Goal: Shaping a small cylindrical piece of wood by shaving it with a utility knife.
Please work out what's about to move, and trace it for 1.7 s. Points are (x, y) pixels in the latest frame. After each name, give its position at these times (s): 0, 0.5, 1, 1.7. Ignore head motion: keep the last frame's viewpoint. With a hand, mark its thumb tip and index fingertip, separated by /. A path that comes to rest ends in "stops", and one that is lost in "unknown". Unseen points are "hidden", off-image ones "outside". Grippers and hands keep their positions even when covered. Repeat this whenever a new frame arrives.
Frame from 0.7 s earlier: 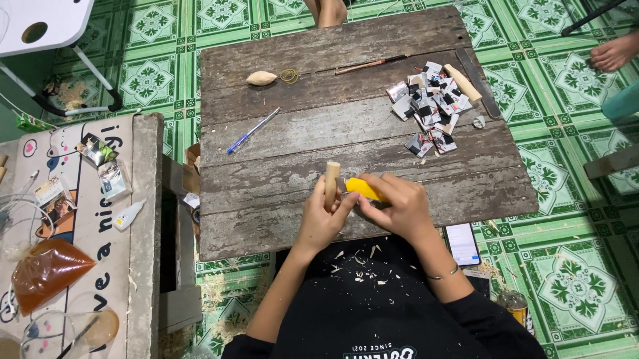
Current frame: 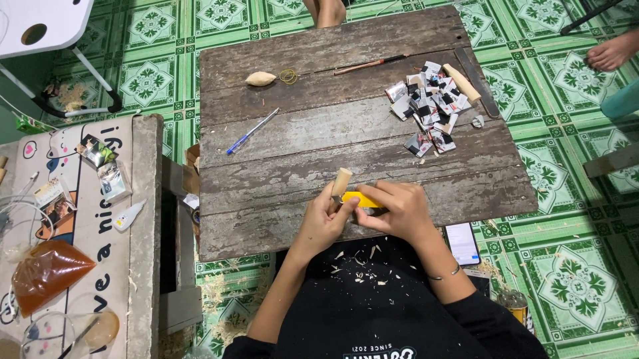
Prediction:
pale cylindrical wood piece: (338, 186) (339, 188) (341, 186) (324, 190)
yellow utility knife: (361, 200) (366, 191) (364, 196) (370, 173)
left hand: (360, 201)/(352, 193) (366, 190)/(347, 210) (359, 196)/(348, 206) (333, 192)/(337, 198)
right hand: (357, 206)/(361, 190) (359, 197)/(362, 180) (357, 203)/(362, 186) (365, 177)/(374, 156)

